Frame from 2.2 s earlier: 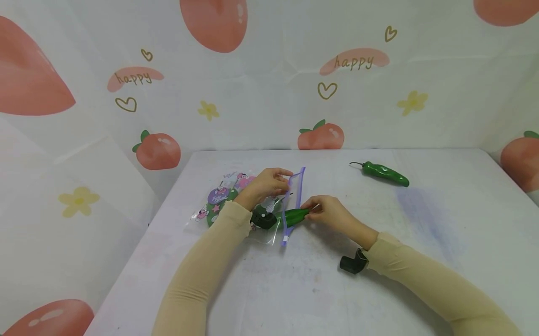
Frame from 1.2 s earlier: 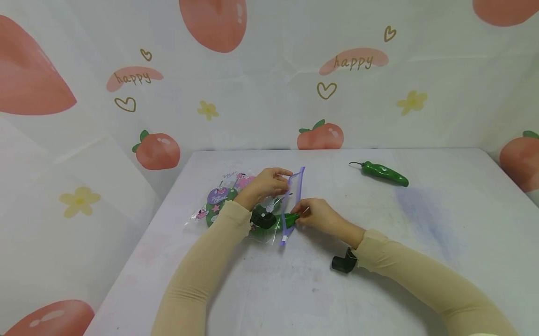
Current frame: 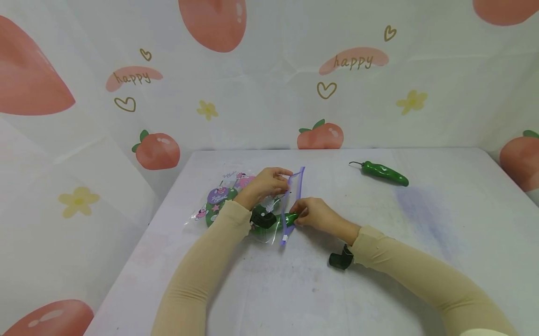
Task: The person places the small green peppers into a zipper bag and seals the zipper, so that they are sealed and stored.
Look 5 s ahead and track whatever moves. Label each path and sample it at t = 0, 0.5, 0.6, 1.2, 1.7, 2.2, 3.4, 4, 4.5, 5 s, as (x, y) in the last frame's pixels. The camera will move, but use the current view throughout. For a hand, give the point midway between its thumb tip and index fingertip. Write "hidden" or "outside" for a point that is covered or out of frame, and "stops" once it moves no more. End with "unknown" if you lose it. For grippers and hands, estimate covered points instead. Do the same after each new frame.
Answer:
right hand: (292, 220) (293, 218) (292, 217) (293, 214) (300, 206) (318, 186) (367, 162) (379, 161) (386, 165) (388, 170)

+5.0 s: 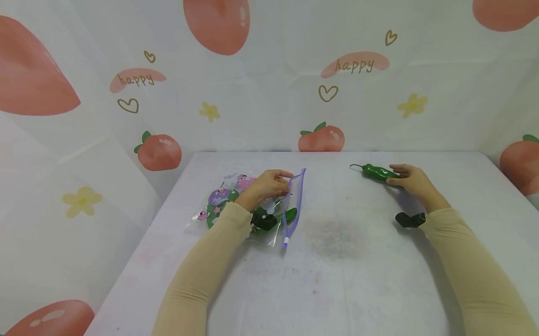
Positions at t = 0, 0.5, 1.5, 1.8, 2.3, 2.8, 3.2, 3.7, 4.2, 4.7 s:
small green pepper: (384, 175) (384, 175) (385, 174) (385, 173) (381, 170) (373, 170) (365, 173) (356, 179) (351, 184) (347, 190)
right hand: (389, 173) (390, 175) (389, 177) (389, 176) (385, 173) (377, 174) (369, 176) (360, 182) (356, 188) (352, 194)

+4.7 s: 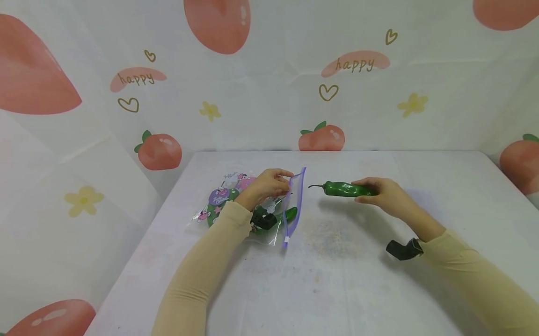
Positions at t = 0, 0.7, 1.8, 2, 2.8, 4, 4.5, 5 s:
small green pepper: (348, 189) (342, 199) (330, 215) (329, 216) (319, 218) (307, 217) (303, 218) (298, 220)
right hand: (353, 193) (348, 202) (334, 217) (332, 217) (322, 219) (309, 219) stops

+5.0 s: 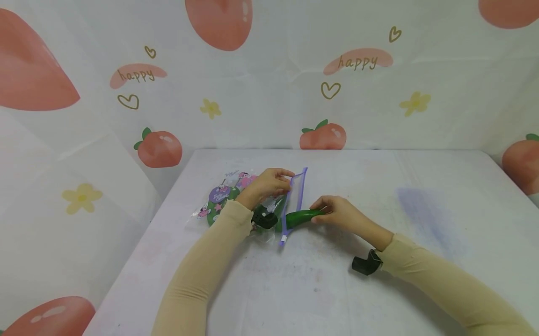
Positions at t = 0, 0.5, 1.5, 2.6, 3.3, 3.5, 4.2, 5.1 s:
small green pepper: (300, 218) (290, 219) (279, 221) (273, 224) (274, 220) stops
right hand: (310, 217) (306, 218) (296, 219) (291, 224) (293, 219) (296, 216) (295, 236) (283, 245)

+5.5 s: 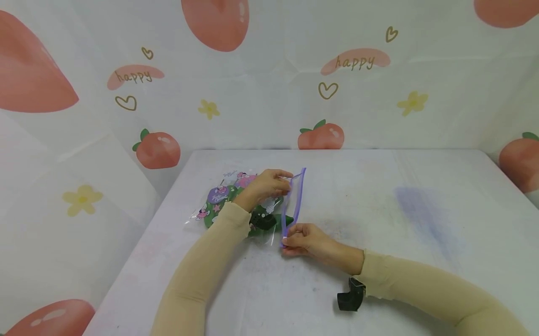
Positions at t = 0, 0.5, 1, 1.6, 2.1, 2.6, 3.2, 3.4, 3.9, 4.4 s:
left hand: (290, 183) (286, 193) (277, 256) (281, 247) (285, 243) stops
right hand: (283, 242) (286, 238) (289, 235) (289, 234) (289, 235) (289, 234) (288, 228) (289, 225) (292, 213) (296, 193)

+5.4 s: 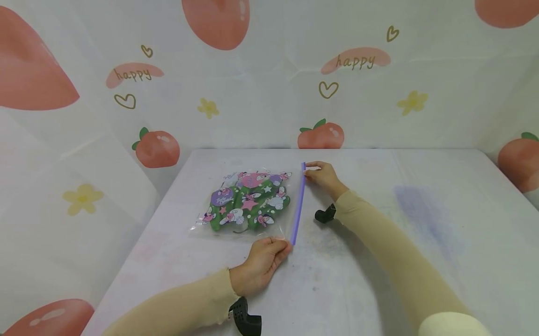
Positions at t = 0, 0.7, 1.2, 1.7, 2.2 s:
clear printed zipper bag with purple zip: (251, 203) (252, 204) (259, 205) (281, 206) (301, 205)
left hand: (285, 244) (296, 255) (286, 233) (250, 194) (237, 190)
right hand: (304, 170) (302, 176) (308, 179) (328, 178) (347, 178)

